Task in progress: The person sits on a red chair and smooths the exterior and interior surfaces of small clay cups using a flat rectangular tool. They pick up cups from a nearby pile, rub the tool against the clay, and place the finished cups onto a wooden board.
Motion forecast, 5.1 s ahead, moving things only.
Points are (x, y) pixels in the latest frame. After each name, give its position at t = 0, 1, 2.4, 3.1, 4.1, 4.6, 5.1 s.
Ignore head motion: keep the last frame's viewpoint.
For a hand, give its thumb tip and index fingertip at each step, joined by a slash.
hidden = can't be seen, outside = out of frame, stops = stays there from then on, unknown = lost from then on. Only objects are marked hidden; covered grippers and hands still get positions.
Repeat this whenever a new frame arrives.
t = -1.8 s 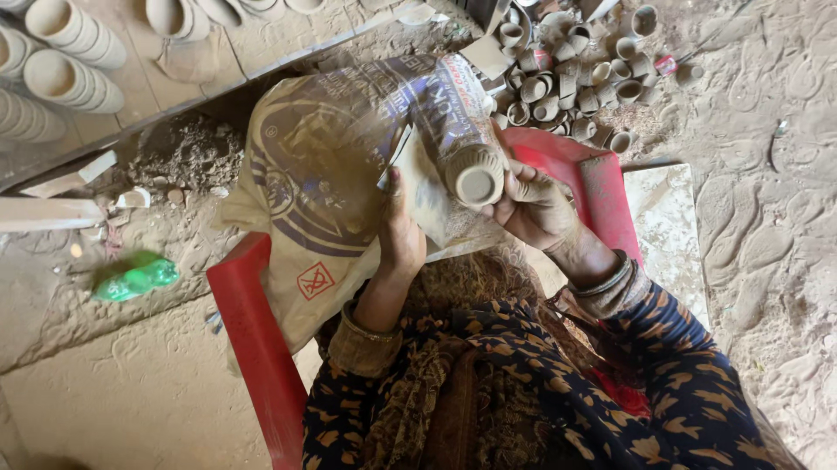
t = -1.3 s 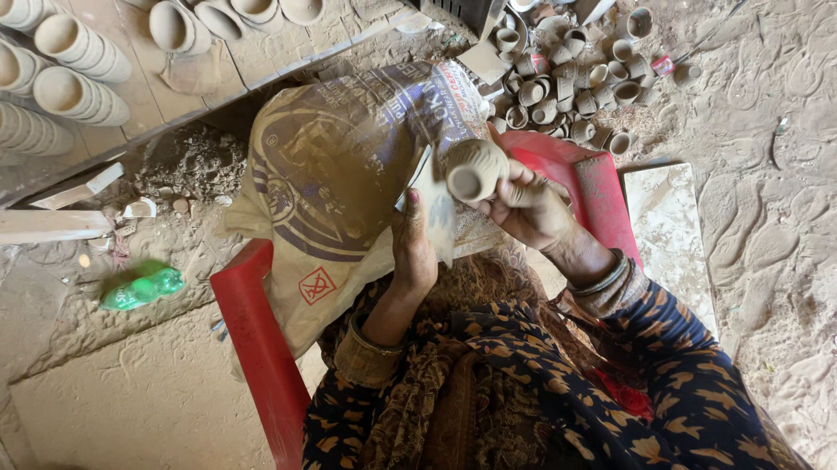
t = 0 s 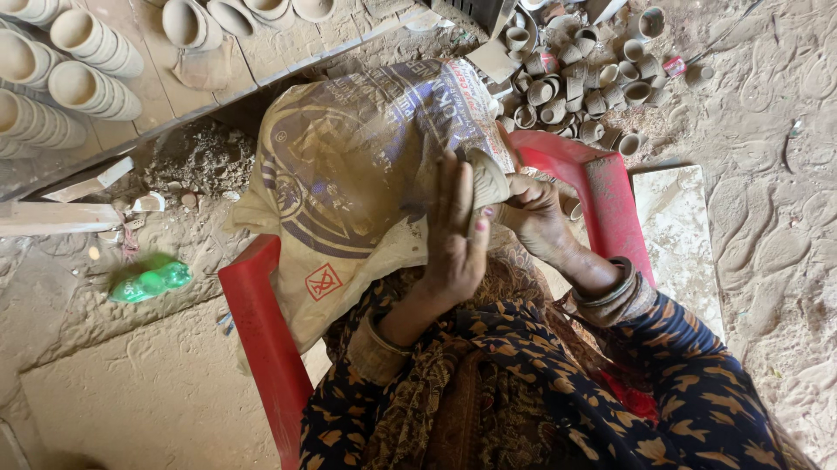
small ribbed clay cup: (487, 180) (447, 226) (553, 179) (545, 181) (555, 181) (539, 188) (509, 195)
flat rectangular sandpaper sheet: (451, 189) (458, 167) (442, 199) (521, 202) (538, 206) (475, 212) (452, 208)
left hand: (476, 213)/(461, 164) (421, 187)/(446, 188) (454, 211)/(460, 176) (548, 212)/(546, 197) (552, 228)/(551, 212) (538, 209)/(541, 199) (528, 217)/(529, 205)
right hand: (487, 212)/(484, 196) (464, 241)/(466, 198) (577, 123)/(515, 173) (556, 158)/(529, 151) (575, 174)/(543, 173) (558, 145)/(524, 158) (534, 159)/(514, 159)

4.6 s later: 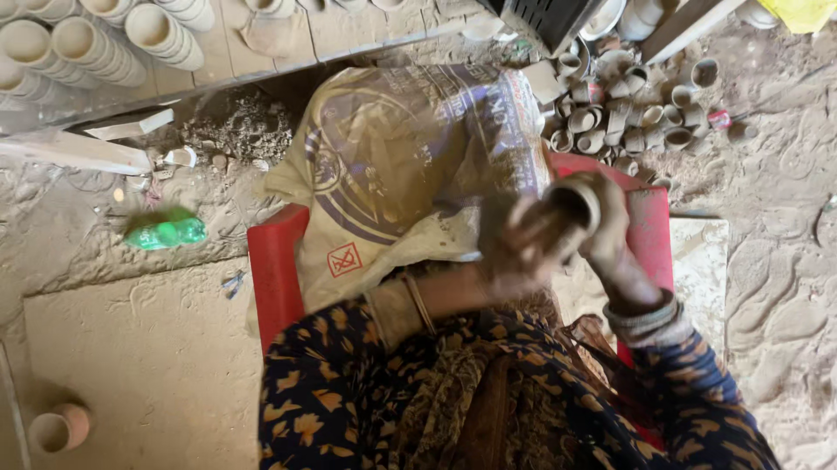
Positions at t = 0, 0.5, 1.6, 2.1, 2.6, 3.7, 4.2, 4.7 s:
small ribbed clay cup: (573, 206) (540, 210) (561, 221) (581, 205) (585, 205) (561, 206) (569, 207) (563, 199)
flat rectangular sandpaper sheet: (510, 219) (487, 213) (533, 230) (520, 182) (569, 182) (499, 203) (499, 216) (504, 212)
left hand: (572, 223)/(578, 214) (561, 231)/(563, 219) (572, 251)/(580, 231) (517, 185)/(531, 152) (584, 221)/(601, 194) (512, 220)/(523, 196) (562, 240)/(571, 222) (566, 222)/(569, 215)
right hand: (598, 166)/(561, 176) (570, 178)/(549, 176) (583, 201)/(556, 186) (608, 166)/(563, 156) (581, 177)/(552, 160) (586, 169)/(563, 153) (586, 190)/(554, 195) (588, 177)/(555, 188)

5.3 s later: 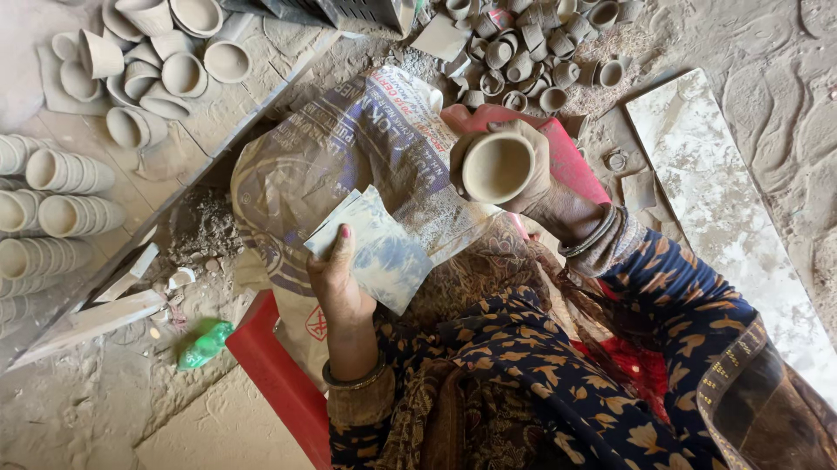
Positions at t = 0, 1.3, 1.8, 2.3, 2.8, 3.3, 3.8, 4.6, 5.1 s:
small ribbed clay cup: (498, 167) (422, 190) (494, 165) (461, 185) (406, 226) (426, 210) (425, 213) (459, 198) (451, 210)
flat rectangular sandpaper sheet: (374, 248) (369, 217) (375, 227) (404, 229) (375, 200) (416, 254) (375, 226) (393, 223) (384, 227)
left hand: (343, 236)/(349, 224) (339, 220)/(347, 176) (332, 229)/(347, 188) (358, 227)/(383, 191) (359, 222)/(380, 186) (368, 232)/(391, 190) (360, 241)/(370, 191) (440, 230)/(420, 195) (436, 228)/(414, 193)
right hand: (489, 210)/(474, 143) (431, 226)/(427, 162) (489, 138)/(459, 171) (474, 149)/(437, 155) (420, 258)/(405, 196) (421, 242)/(429, 170) (430, 255)/(430, 218) (446, 232)/(448, 198) (453, 227)/(450, 198)

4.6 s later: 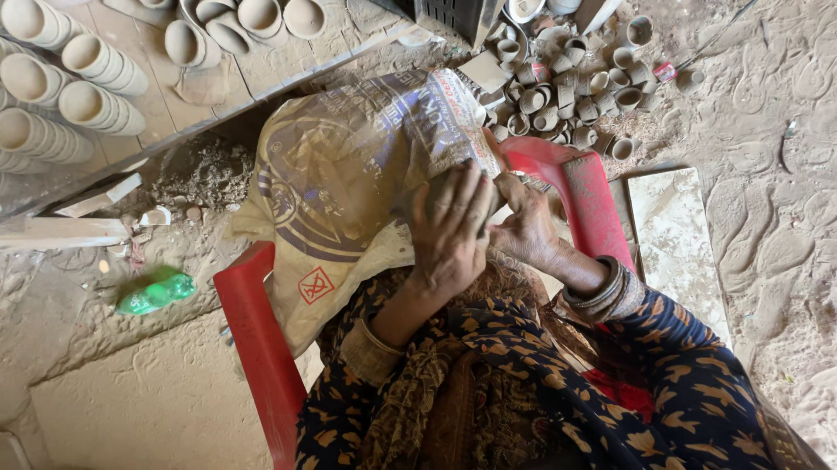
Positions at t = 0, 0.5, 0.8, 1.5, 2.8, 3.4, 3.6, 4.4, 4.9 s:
small ribbed clay cup: (496, 198) (485, 207) (465, 211) (457, 199) (469, 203) (459, 201) (463, 195) (458, 196) (497, 194)
flat rectangular sandpaper sheet: (442, 196) (436, 196) (429, 203) (424, 202) (441, 175) (429, 195) (428, 199) (423, 186) (428, 208)
left hand: (482, 216)/(477, 176) (483, 210)/(475, 171) (429, 190)/(454, 192) (406, 199)/(417, 227) (457, 201)/(451, 164) (417, 203)/(428, 224) (416, 212)/(425, 179) (435, 190)/(438, 169) (492, 232)/(492, 193)
right hand: (475, 227)/(486, 196) (481, 225)/(487, 196) (464, 241)/(471, 208) (478, 220)/(468, 201) (478, 218)/(470, 198) (470, 229)/(459, 209) (476, 223)/(469, 209) (470, 227)/(462, 208) (477, 214)/(469, 200)

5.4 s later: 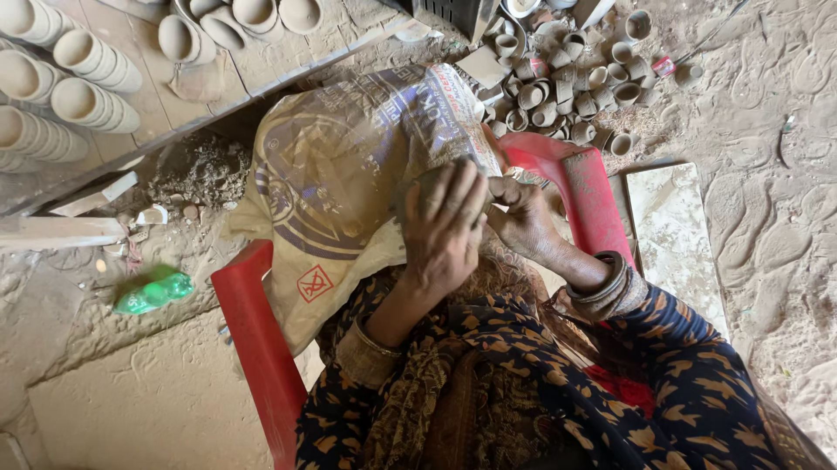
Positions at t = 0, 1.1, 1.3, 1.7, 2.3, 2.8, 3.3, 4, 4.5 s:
small ribbed clay cup: hidden (452, 204) (451, 209) (445, 214) (453, 222) (538, 171) (530, 188) (513, 185) (500, 184)
flat rectangular sandpaper sheet: (429, 192) (430, 204) (432, 194) (441, 178) (438, 175) (429, 212) (439, 208) (458, 204) (446, 184)
left hand: (479, 216)/(477, 183) (406, 186)/(433, 186) (401, 189)/(427, 177) (400, 189)/(433, 181) (406, 199)/(429, 196) (381, 203)/(403, 181) (425, 228)/(434, 198) (516, 224)/(520, 204) (514, 207)/(510, 186)
right hand: (473, 210)/(466, 195) (470, 237)/(454, 224) (472, 233)/(456, 224) (470, 232)/(482, 188) (465, 257)/(463, 189) (560, 136)/(508, 157) (540, 145)/(508, 183) (523, 165)/(493, 178) (514, 150)/(494, 152)

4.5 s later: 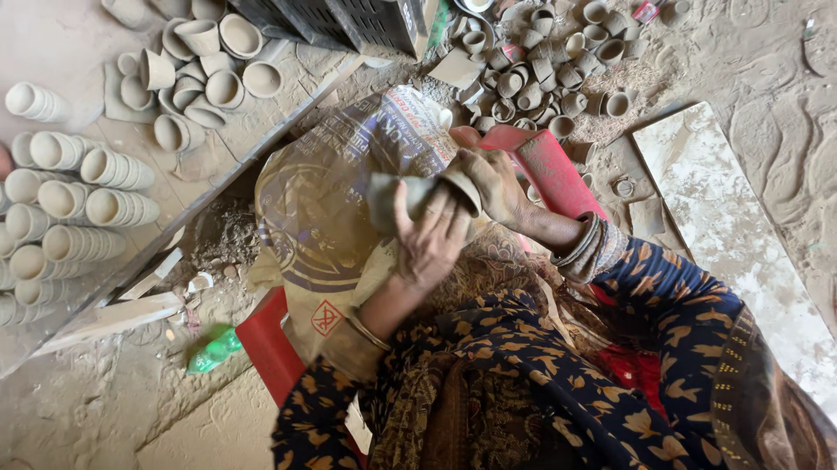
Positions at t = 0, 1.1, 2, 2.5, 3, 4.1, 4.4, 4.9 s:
small ribbed clay cup: (462, 187) (481, 190) (453, 194) (460, 194) (467, 183) (468, 155) (423, 202) (214, 209)
flat rectangular sandpaper sheet: (403, 201) (381, 237) (421, 213) (435, 218) (380, 245) (209, 315) (218, 330) (232, 346)
left hand: (474, 209)/(465, 189) (367, 233)/(378, 232) (466, 219)/(463, 210) (445, 228)/(455, 214) (374, 238)/(374, 216) (177, 326)/(170, 298) (176, 346)/(176, 326) (190, 360)/(185, 338)
right hand: (465, 152)/(451, 157) (478, 141)/(456, 185) (453, 173)/(440, 178) (466, 157)/(443, 173) (471, 144)/(444, 157) (479, 129)/(430, 136) (439, 176)/(412, 183) (241, 213)/(223, 203)

